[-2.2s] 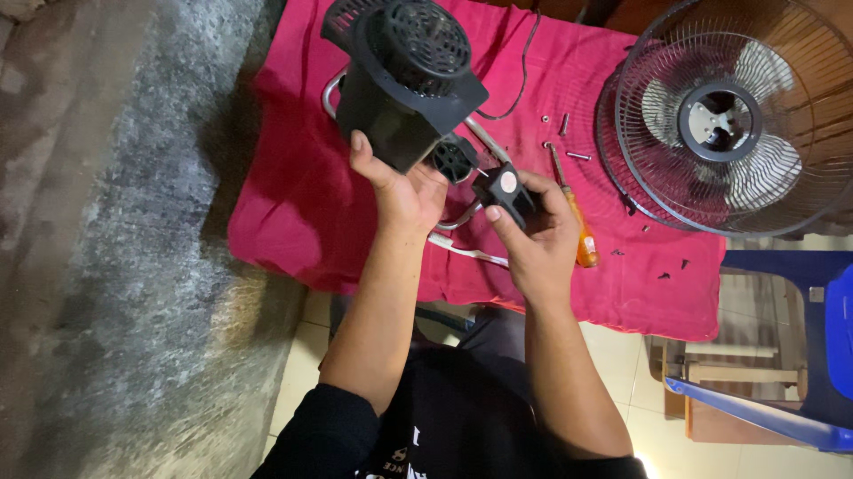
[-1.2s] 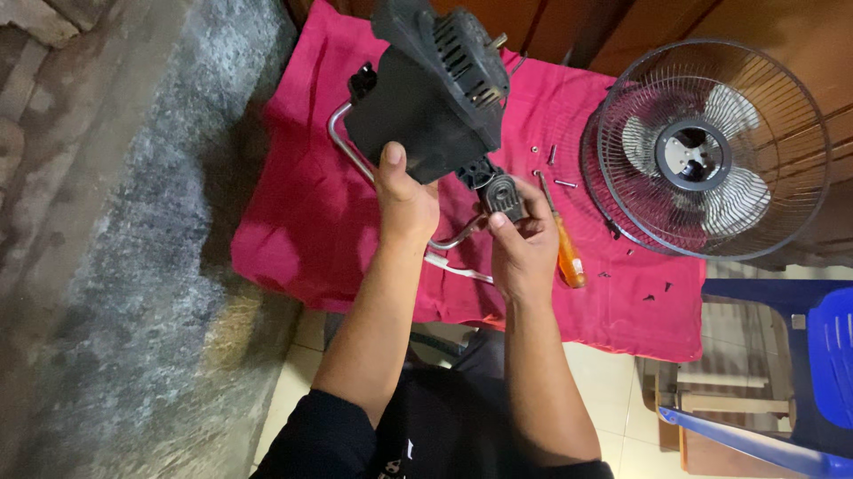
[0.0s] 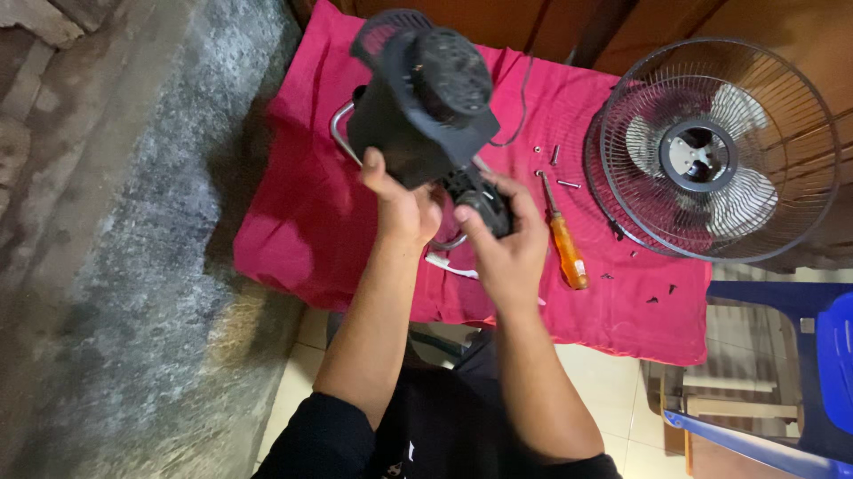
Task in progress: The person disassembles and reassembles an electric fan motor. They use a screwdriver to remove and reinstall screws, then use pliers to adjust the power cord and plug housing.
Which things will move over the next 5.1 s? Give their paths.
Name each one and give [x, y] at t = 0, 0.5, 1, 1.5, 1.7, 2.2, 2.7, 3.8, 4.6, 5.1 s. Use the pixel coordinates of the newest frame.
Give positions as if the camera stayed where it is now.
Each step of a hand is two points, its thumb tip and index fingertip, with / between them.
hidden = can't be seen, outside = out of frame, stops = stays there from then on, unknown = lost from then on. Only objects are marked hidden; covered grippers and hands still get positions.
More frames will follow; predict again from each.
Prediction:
black fan motor housing: [426, 101] [398, 118] [406, 110] [358, 143] [356, 141] [348, 146] [351, 138] [379, 138] [405, 129] [447, 150]
black plastic neck bracket: [482, 206] [469, 238] [469, 229] [441, 249] [441, 246] [442, 254] [497, 245] [485, 243] [476, 225] [543, 197]
left hand: [365, 150]/[417, 120] [357, 154]/[397, 125] [370, 155]/[398, 125] [383, 167]/[422, 128] [378, 169]/[422, 118] [364, 164]/[415, 115] [380, 142]/[415, 112] [397, 171]/[442, 156] [380, 169]/[437, 134] [401, 157]/[434, 142]
right hand: [459, 210]/[486, 178] [435, 233]/[474, 211] [435, 224]/[470, 202] [414, 247]/[455, 215] [414, 252]/[449, 216] [415, 263]/[447, 216] [458, 240]/[469, 214] [452, 227]/[457, 209] [435, 221]/[458, 187] [513, 199]/[519, 170]

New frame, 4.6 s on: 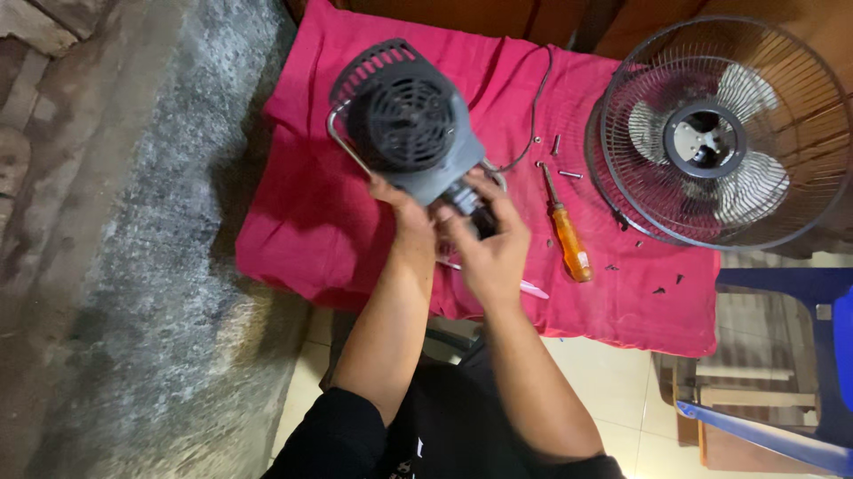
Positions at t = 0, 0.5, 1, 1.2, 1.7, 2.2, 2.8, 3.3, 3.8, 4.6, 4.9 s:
black fan motor housing: [407, 124] [449, 144] [440, 184] [446, 186] [455, 189] [469, 169] [471, 172] [466, 169] stops
black plastic neck bracket: [480, 218] [546, 189] [520, 212] [516, 219] [512, 227] [536, 237] [542, 231] [530, 237] [566, 249] [554, 254] [551, 251]
left hand: [382, 164]/[439, 128] [403, 151]/[436, 136] [425, 133]/[447, 145] [441, 139]/[456, 154] [472, 154]/[448, 152] [502, 216]/[509, 202] [491, 224]/[497, 211] [487, 225]/[501, 208] [488, 232]/[490, 219] stops
right hand: [438, 215]/[461, 181] [516, 191]/[522, 162] [507, 218]/[507, 186] [502, 224]/[502, 195] [502, 232]/[508, 204] [516, 234]/[518, 211] [524, 230]/[522, 216] [512, 235]/[512, 225] [561, 242]/[564, 221] [559, 248]/[551, 233] [535, 262]/[555, 232]

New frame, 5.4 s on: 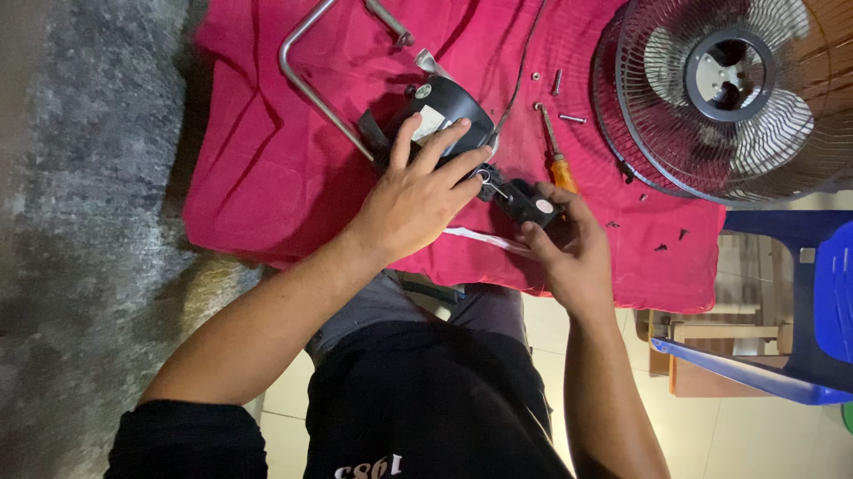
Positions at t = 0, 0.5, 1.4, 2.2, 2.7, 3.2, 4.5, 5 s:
black plastic neck bracket: [529, 205] [534, 208] [513, 199] [507, 200] [505, 200] [502, 198] [491, 193] [486, 192]
right hand: [530, 221]/[543, 189] [542, 218]/[538, 208] [509, 222]/[540, 199] [491, 208]/[516, 189] [488, 204]/[511, 187] [486, 202]/[509, 187] [472, 198]/[475, 168] [466, 197]/[474, 166]

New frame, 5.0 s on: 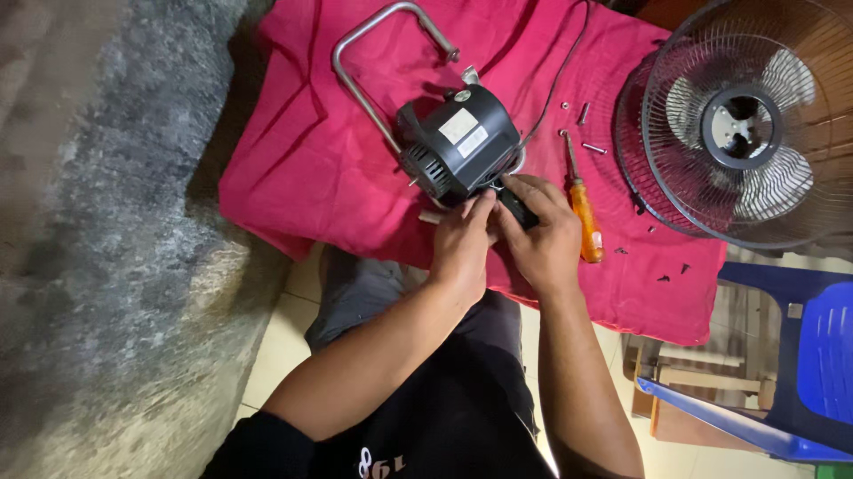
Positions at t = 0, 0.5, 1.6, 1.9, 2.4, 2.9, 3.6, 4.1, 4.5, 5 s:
black fan motor housing: [460, 144] [455, 137] [459, 131] [459, 131] [458, 129] [463, 126] [457, 107] [450, 96] [459, 90] [461, 88]
black plastic neck bracket: [514, 205] [505, 207] [495, 205] [495, 202] [492, 199] [496, 214] [486, 170] [485, 126] [495, 122] [533, 108]
left hand: [487, 195]/[498, 194] [480, 181]/[485, 184] [476, 184]/[476, 187] [476, 182]/[480, 186] [478, 181]/[479, 184] [480, 180]/[486, 183] [479, 143]/[486, 155] [451, 164]/[463, 105] [471, 134]/[477, 101] [486, 124]/[482, 93]
right hand: [495, 207]/[507, 179] [500, 215]/[514, 189] [474, 208]/[508, 199] [479, 199]/[499, 200] [509, 180]/[503, 189] [479, 229]/[494, 183] [482, 188]/[489, 148] [488, 156]/[490, 113] [494, 146]/[493, 103] [516, 136]/[511, 79]

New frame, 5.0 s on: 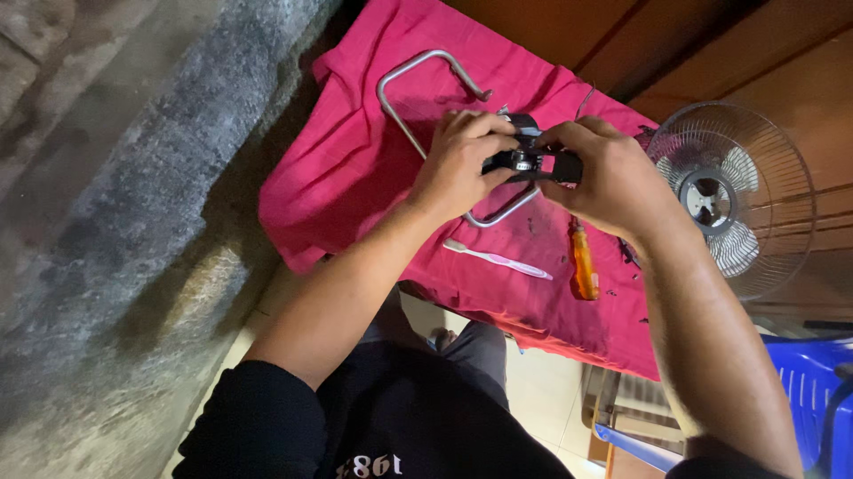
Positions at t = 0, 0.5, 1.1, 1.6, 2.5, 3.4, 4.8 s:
black plastic neck bracket: [560, 166] [564, 164] [567, 172] [557, 176] [561, 190] [562, 195] [564, 176]
left hand: [511, 174]/[513, 150] [517, 175]/[523, 147] [518, 178]/[523, 151] [514, 187]/[523, 160] [517, 191]/[529, 165] [528, 202]/[532, 167] [512, 181]/[526, 148]
right hand: [543, 187]/[545, 142] [541, 153]/[545, 143] [543, 190]/[559, 148] [548, 178]/[548, 169] [560, 177]/[550, 171] [549, 178]/[546, 190] [554, 177]/[559, 161]

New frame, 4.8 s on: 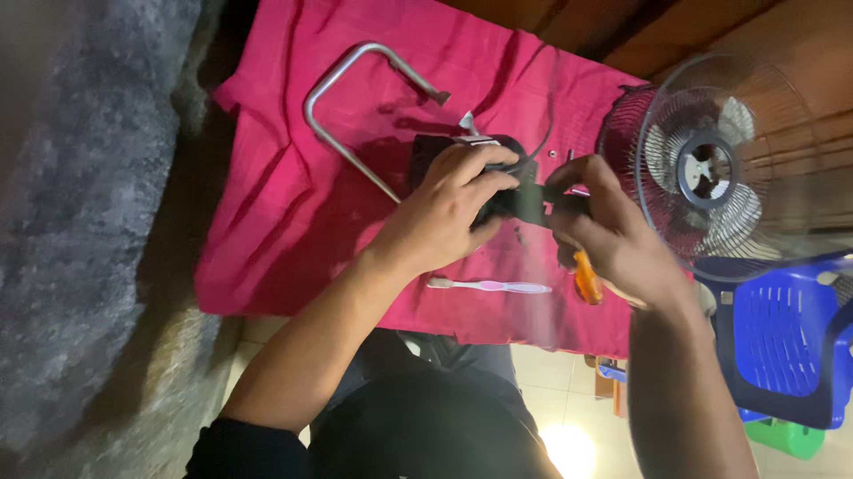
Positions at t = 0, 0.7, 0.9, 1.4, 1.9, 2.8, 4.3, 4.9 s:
black fan motor housing: [477, 176] [474, 175] [470, 171] [460, 165] [458, 165] [458, 164] [472, 162] [475, 175]
black plastic neck bracket: [560, 206] [554, 201] [559, 195] [549, 188] [545, 186] [511, 123] [552, 154] [556, 163]
left hand: [500, 220]/[512, 185] [500, 212]/[493, 190] [503, 225]/[512, 169] [499, 205]/[512, 161] [494, 206]/[508, 159] [467, 156]/[473, 110] [508, 195]/[505, 154] [510, 219]/[503, 136]
right hand: [549, 213]/[551, 185] [544, 224]/[563, 181] [540, 220]/[560, 170] [525, 215]/[545, 160] [520, 209]/[536, 160] [525, 134]/[523, 107] [556, 181]/[569, 119] [551, 195]/[531, 142]

